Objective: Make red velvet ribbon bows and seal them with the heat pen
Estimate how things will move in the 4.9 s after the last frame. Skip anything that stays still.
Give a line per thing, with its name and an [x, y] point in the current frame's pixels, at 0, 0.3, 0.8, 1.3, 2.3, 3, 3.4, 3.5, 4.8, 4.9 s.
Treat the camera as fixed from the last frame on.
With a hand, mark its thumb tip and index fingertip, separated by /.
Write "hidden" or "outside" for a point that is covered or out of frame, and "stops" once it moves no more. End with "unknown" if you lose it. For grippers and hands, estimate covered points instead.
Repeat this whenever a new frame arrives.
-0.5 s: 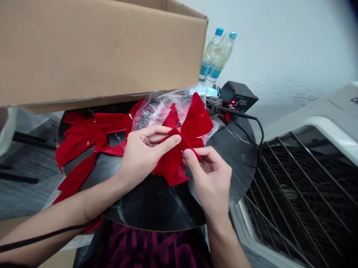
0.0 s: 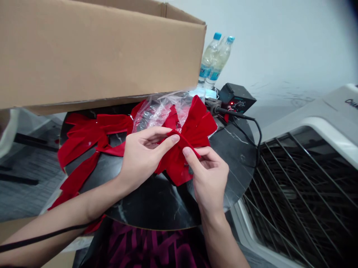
red velvet ribbon bow: [185, 143] [183, 143] [183, 144] [181, 146] [181, 146] [174, 161] [165, 146] [166, 146] [168, 164] [168, 164]
left hand: [180, 140]/[176, 134] [179, 142]/[175, 133] [179, 143]/[176, 135] [180, 143]/[173, 137] [180, 158]/[173, 133] [176, 161]/[171, 162] [166, 142]/[160, 143] [166, 145]/[161, 145] [173, 176]/[176, 170] [173, 175]/[177, 167]
right hand: [185, 149]/[188, 153] [183, 150]/[187, 150] [184, 150]/[186, 154] [183, 154]/[189, 158] [184, 153]/[188, 153] [187, 182]/[172, 169] [181, 219]/[164, 216] [181, 245]/[166, 233] [174, 163]/[171, 163] [175, 162]/[169, 160]

